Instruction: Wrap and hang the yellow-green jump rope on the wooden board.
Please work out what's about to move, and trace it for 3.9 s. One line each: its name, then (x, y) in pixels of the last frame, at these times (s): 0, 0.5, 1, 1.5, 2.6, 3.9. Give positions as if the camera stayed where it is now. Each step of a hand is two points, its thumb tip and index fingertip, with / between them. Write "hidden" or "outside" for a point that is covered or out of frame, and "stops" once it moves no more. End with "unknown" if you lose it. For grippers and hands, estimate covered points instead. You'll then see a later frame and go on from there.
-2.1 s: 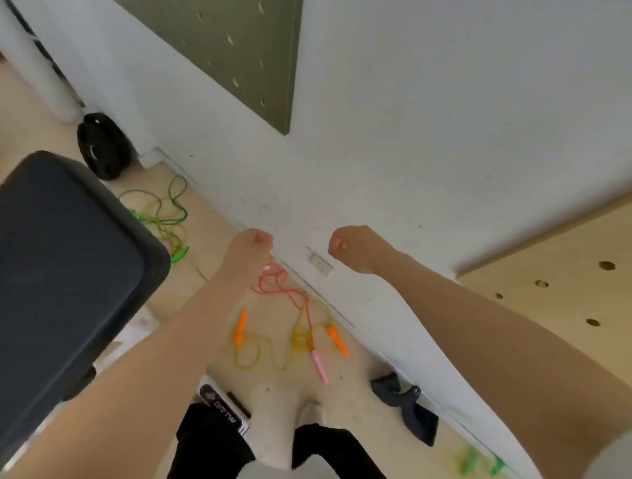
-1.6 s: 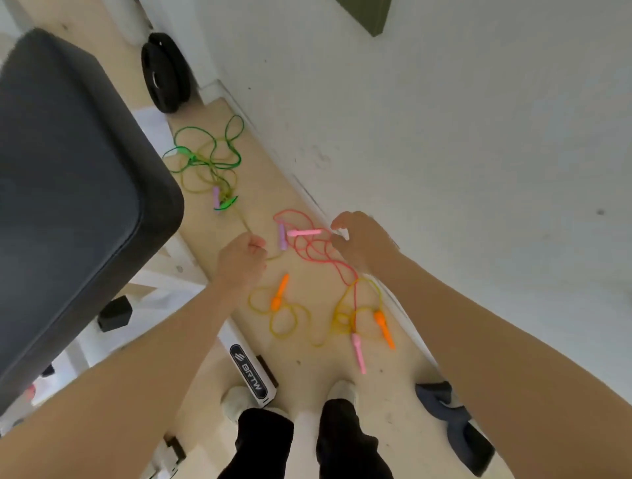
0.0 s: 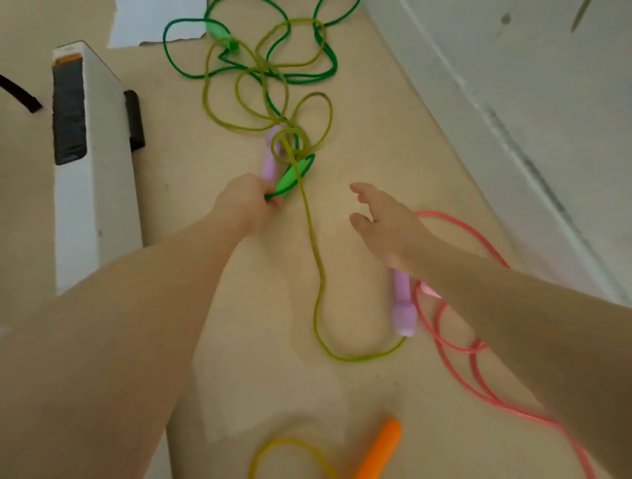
yellow-green jump rope with purple handles: (286, 143) (548, 225) hidden hidden hidden hidden
left hand: (277, 197)/(271, 194) (506, 421)/(534, 455) unknown
right hand: (353, 212)/(350, 179) outside unknown

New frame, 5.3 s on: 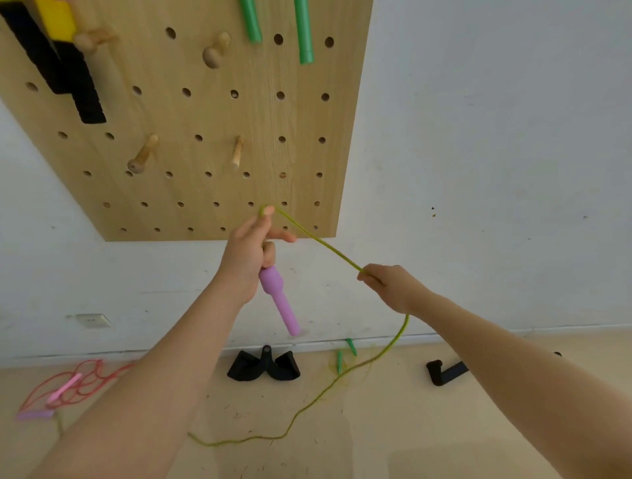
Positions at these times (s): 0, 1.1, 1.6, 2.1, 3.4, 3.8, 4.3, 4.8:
yellow-green jump rope with purple handles: (314, 238) (367, 264) (312, 254) (352, 279) (359, 272) (323, 273) (242, 295) (117, 378)
left hand: (271, 214)/(283, 208) (348, 218)/(365, 242) (309, 217)/(342, 206) (353, 256)/(367, 272) (373, 248)/(360, 277) (318, 231)/(300, 275) (198, 255)/(236, 253) (44, 347)/(33, 391)
right hand: (364, 275)/(362, 283) (392, 221)/(370, 234) (415, 240)/(414, 261) (371, 269)/(364, 273) (363, 264)/(356, 234) (346, 282)/(339, 278) (265, 336)/(257, 329) (308, 334)/(302, 362)

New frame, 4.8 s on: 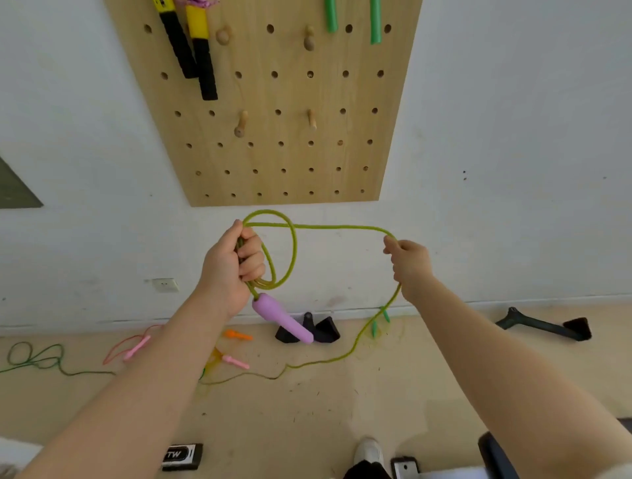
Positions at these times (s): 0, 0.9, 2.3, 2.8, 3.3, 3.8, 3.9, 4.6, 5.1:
yellow-green jump rope with purple handles: (272, 252) (372, 277) (395, 224) (283, 240) (338, 228) (272, 240) (287, 237) (367, 247) (336, 222)
left hand: (239, 220)/(246, 238) (385, 233)/(393, 257) (374, 174)/(399, 180) (291, 206)/(288, 198) (322, 184)/(320, 218) (278, 209)/(285, 213) (297, 214)/(304, 220) (353, 186)/(353, 229) (304, 174)/(308, 204)
right hand: (386, 238)/(384, 256) (383, 273)/(399, 261) (404, 202)/(400, 223) (353, 258)/(365, 268) (346, 198)/(367, 201) (353, 285)/(360, 280) (353, 299)/(365, 294) (366, 182)/(355, 212) (352, 187)/(350, 232)

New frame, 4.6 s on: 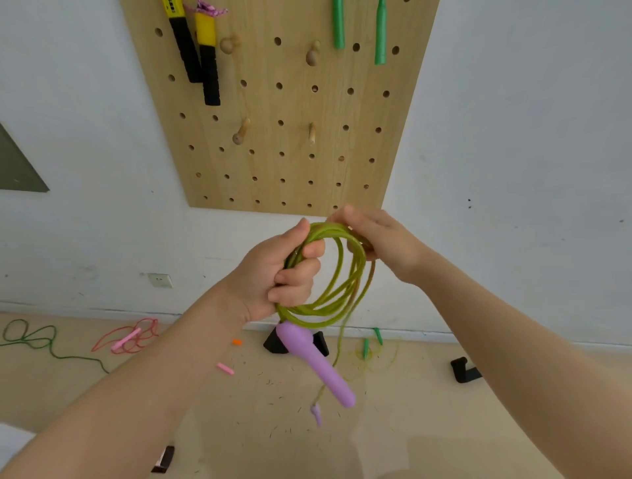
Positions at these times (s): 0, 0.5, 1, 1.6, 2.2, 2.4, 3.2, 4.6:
yellow-green jump rope with purple handles: (329, 275) (300, 244) (274, 273) (304, 270) (311, 253) (313, 263) (306, 296) (290, 245)
left hand: (314, 211)/(310, 256) (262, 193)/(267, 224) (286, 243)/(293, 255) (270, 207)/(277, 263) (276, 190)/(305, 227) (293, 217)/(313, 242) (308, 230)/(292, 271) (244, 200)/(258, 221)
right hand: (339, 205)/(327, 235) (326, 209)/(321, 255) (293, 315)/(309, 317) (318, 226)/(308, 232) (314, 215)/(319, 232) (319, 224)/(314, 245) (300, 247)/(294, 245) (322, 218)/(313, 259)

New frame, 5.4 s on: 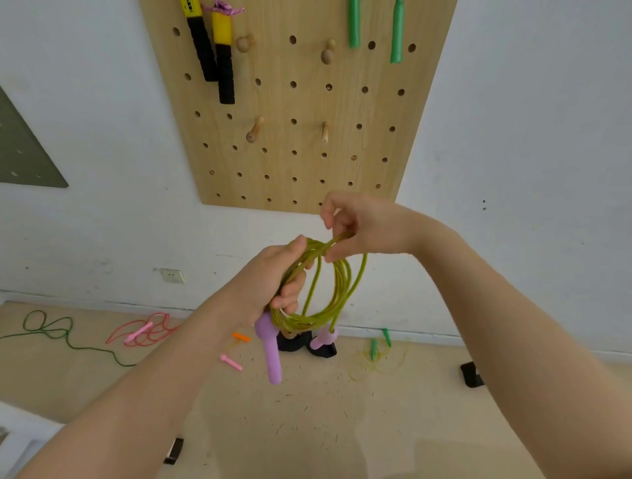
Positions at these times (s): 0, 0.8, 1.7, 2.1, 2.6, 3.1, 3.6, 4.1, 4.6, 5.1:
yellow-green jump rope with purple handles: (313, 286) (300, 247) (276, 262) (277, 263) (278, 259) (278, 257) (294, 259) (311, 256) (318, 244) (301, 193)
left hand: (308, 235)/(311, 269) (269, 204)/(276, 219) (278, 231)/(295, 233) (275, 229)/(282, 251) (265, 217)/(281, 232) (255, 215)/(277, 219) (284, 223)/(302, 221) (304, 220)/(332, 221) (291, 210)/(296, 232) (267, 176)/(299, 182)
right hand: (319, 260)/(322, 231) (317, 216)/(310, 243) (307, 287)/(304, 298) (296, 286)/(278, 295) (288, 283)/(281, 271) (299, 276)/(286, 263) (306, 250)/(297, 235) (305, 244)/(331, 183) (347, 203)/(307, 222) (388, 199)/(354, 255)

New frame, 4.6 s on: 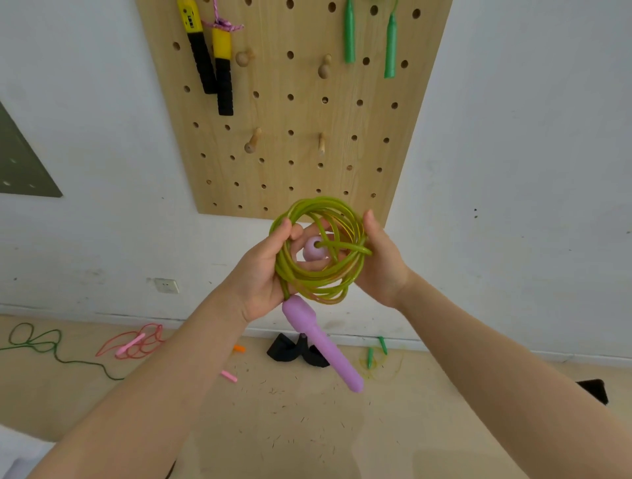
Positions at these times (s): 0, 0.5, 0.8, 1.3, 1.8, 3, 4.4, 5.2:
yellow-green jump rope with purple handles: (320, 252) (302, 203) (328, 207) (309, 164) (330, 144) (333, 70) (327, 82) (323, 77)
left hand: (293, 219)/(298, 240) (269, 187)/(301, 192) (313, 178)/(336, 184) (305, 138)/(313, 145) (320, 127)/(325, 140) (318, 46)/(320, 46) (310, 72)/(296, 57) (319, 52)/(319, 49)
right hand: (348, 213)/(308, 231) (386, 208)/(353, 262) (369, 210)/(349, 247) (347, 158)/(333, 172) (321, 140)/(321, 140) (352, 46)/(345, 47) (337, 77)/(347, 57) (330, 74)/(330, 79)

